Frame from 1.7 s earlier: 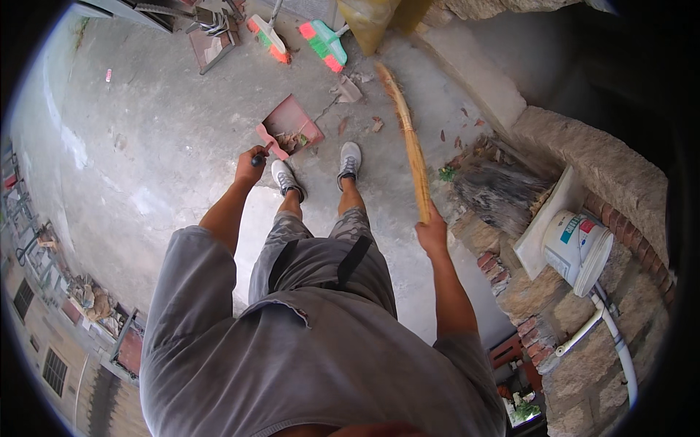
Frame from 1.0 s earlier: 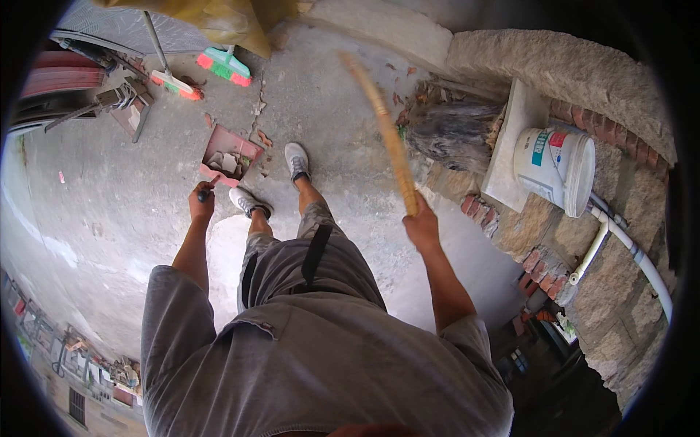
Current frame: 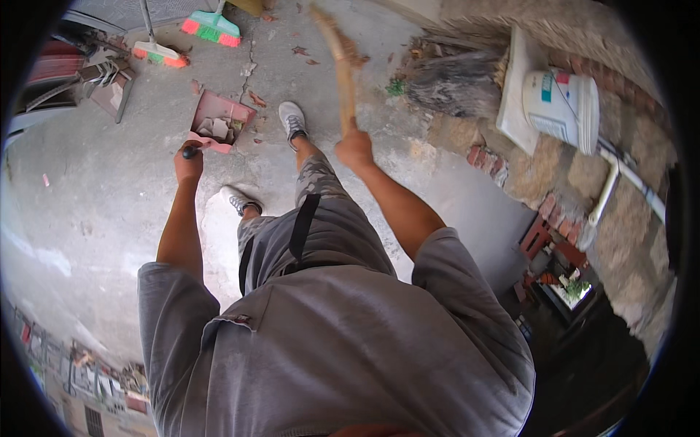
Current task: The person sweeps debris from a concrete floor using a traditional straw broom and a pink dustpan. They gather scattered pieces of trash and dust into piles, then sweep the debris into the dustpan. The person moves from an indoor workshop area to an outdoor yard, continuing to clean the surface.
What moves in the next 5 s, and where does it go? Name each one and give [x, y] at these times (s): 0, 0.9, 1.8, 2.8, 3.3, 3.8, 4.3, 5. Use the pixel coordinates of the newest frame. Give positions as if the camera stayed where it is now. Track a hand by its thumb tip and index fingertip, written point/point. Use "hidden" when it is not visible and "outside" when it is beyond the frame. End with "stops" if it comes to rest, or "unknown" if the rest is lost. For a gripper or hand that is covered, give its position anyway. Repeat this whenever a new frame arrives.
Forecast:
straw broom: [345, 71] [271, 152] [306, 139] [233, 174] [229, 168] [198, 171] [213, 184] [173, 204]
pink long-handled dustpan: [220, 121] [200, 172] [197, 179] [172, 193] [171, 196] [169, 206] [167, 207] [169, 212]
pile of gray scraps and dry leaves: [217, 129] [207, 160] [210, 165] [189, 177] [188, 178] [183, 182] stops
left hand: [196, 151]/[200, 145] [195, 193]/[199, 186] [201, 203]/[202, 197] [186, 216]/[185, 210] [188, 217]/[187, 210] [183, 221]/[182, 215] [183, 224]/[181, 217] [181, 227]/[179, 222]
right hand: [347, 142]/[354, 121] [311, 221]/[310, 196] [334, 210]/[332, 196] [325, 246]/[321, 219] [292, 222]/[289, 200] [270, 215]/[264, 190] [279, 248]/[277, 223] [243, 235]/[233, 213]

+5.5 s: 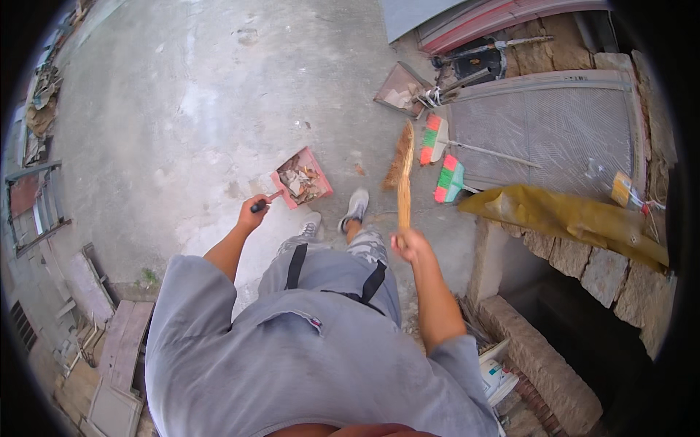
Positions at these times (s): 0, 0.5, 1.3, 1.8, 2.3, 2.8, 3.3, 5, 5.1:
straw broom: [405, 177] [346, 110] [335, 26] outside outside outside outside [420, 119] [423, 117]
pink long-handled dustpan: [301, 179] [272, 180] [276, 167] [265, 58] outside outside outside [459, 53] [453, 47]
small pink wrapper: outside outside outside outside outside outside [328, 5] hidden hidden
pile of gray scraps and dry leaves: [300, 180] [272, 182] [279, 193] [256, 108] [293, 42] [311, 37] [312, 35] [433, 87] [429, 84]
left hand: [267, 208]/[268, 203] [269, 228]/[266, 225] [259, 204]/[254, 203] [242, 91]/[242, 88] outside outside outside [478, 57]/[476, 53] [473, 51]/[468, 48]
right hand: [397, 231]/[398, 231] [394, 150]/[396, 150] [371, 57]/[372, 59] outside outside outside [391, 7]/[392, 8] [393, 132]/[395, 144] [396, 130]/[399, 140]

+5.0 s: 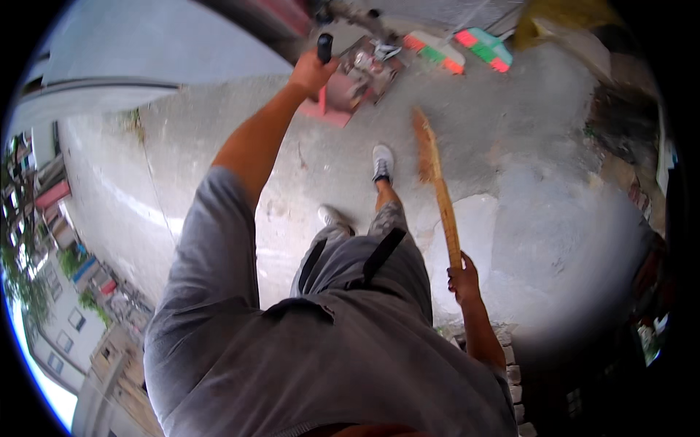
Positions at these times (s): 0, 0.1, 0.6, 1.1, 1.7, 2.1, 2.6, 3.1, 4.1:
straw broom: [439, 184] [437, 183] [323, 160] [286, 159] [197, 200] [145, 168] [148, 193] [143, 230] [100, 167]
pink long-handled dustpan: [334, 98] [325, 111] [228, 217] [225, 277] [250, 294] [239, 277] [212, 276] [201, 277] [161, 261]
left hand: [336, 59]/[327, 59] [325, 69]/[317, 73] [221, 226]/[220, 227] [230, 292]/[233, 295] [261, 323]/[262, 325] [251, 309]/[252, 312] [226, 305]/[225, 306] [219, 303]/[220, 304] [165, 288]/[166, 291]
right hand: [451, 270]/[460, 251] [451, 271]/[459, 249] [377, 214]/[379, 198] [326, 224]/[330, 211] [199, 216]/[199, 217] [179, 173]/[179, 172] [150, 195]/[148, 191] [141, 217]/[141, 212] [110, 163]/[110, 162]

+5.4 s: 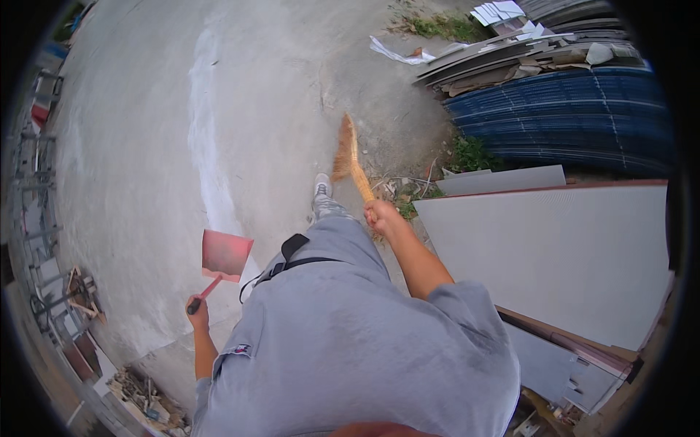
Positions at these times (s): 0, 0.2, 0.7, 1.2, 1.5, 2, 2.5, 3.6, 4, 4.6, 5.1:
straw broom: [354, 166] [363, 148] [371, 104] [346, 86] [342, 41] [229, 10] [193, 35] outside outside outside outside
pink long-handled dustpan: [225, 257] [224, 244] [211, 176] [191, 94] [185, 94] [192, 113] [190, 120] [192, 17] outside outside outside
left hand: [203, 299]/[201, 300] [192, 279]/[188, 275] [166, 197]/[163, 192] [154, 117]/[151, 118] [160, 122]/[157, 122] [174, 135]/[171, 131] [182, 141]/[177, 139] [156, 26]/[156, 22] outside outside outside
right hand: [364, 206]/[368, 207] [380, 179]/[382, 180] [365, 157]/[366, 159] [351, 106]/[352, 107] [333, 71]/[333, 73] [240, 19]/[242, 19] [204, 34]/[204, 33] outside outside outside outside

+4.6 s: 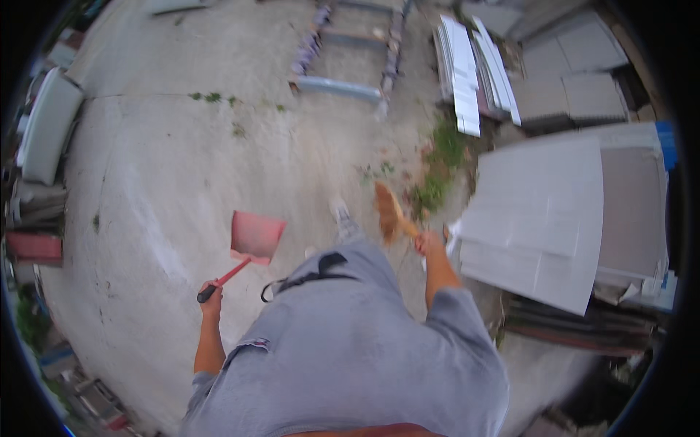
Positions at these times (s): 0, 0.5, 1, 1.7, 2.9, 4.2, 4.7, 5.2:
straw broom: [398, 219] [444, 176] [382, 146] [252, 121] [151, 114] [122, 155] [121, 161] [120, 188]
pink long-handled dustpan: [255, 238] [246, 254] [242, 257] [205, 249] [150, 222] [116, 215] [124, 213] [120, 222]
white cigarette butt: hidden hidden hidden hidden [158, 175] [158, 175] [156, 196] [156, 217]
left hand: [221, 288]/[218, 286] [208, 287]/[204, 284] [227, 303]/[223, 304] [194, 287]/[192, 288] [145, 264]/[150, 264] [119, 223]/[119, 225] [128, 214]/[127, 213] [125, 225]/[124, 225]
right hand: [418, 236]/[419, 238] [446, 204]/[444, 205] [378, 150]/[379, 153] [274, 119]/[273, 120] [168, 110]/[169, 109] [128, 140]/[129, 140] [122, 148]/[125, 144] [128, 173]/[128, 172]

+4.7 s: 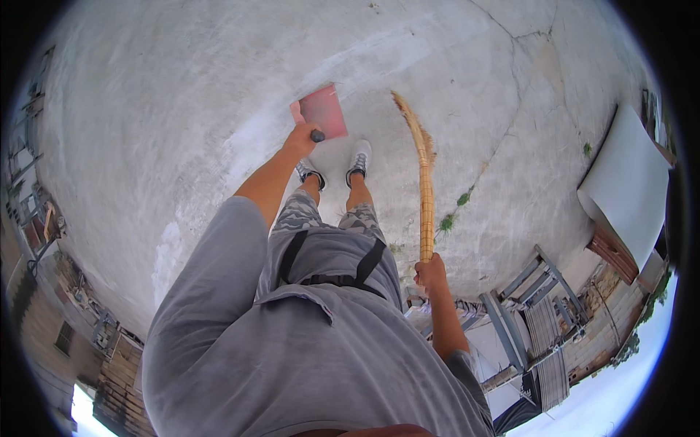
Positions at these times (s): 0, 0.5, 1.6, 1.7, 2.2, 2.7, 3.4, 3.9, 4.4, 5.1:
straw broom: [424, 169] [376, 122] [406, 11] outside outside outside outside hidden outside hidden
pink long-handled dustpan: [320, 115] [302, 115] [227, 11] [223, 8] outside [201, 8] [136, 34] [138, 22] [131, 21] [106, 30]
white cigarette butt: [355, 100] [320, 90] [240, 28] [237, 28] [249, 18] [258, 19] [191, 37] [177, 41] [185, 28] hidden
flat tan scrap: outside outside outside outside outside outside outside outside outside [161, 13]
left hand: [316, 136]/[319, 133] [291, 144]/[293, 141] [201, 54]/[198, 55] [206, 39]/[202, 40] [211, 14]/[209, 12] [208, 19]/[205, 19] [137, 54]/[134, 55] [135, 43]/[131, 44] [131, 33]/[128, 34] [102, 57]/[101, 59]
right hand: [419, 266]/[424, 261] [386, 204]/[388, 204] [378, 48]/[379, 47] [353, 26]/[355, 28] outside outside outside outside outside unknown

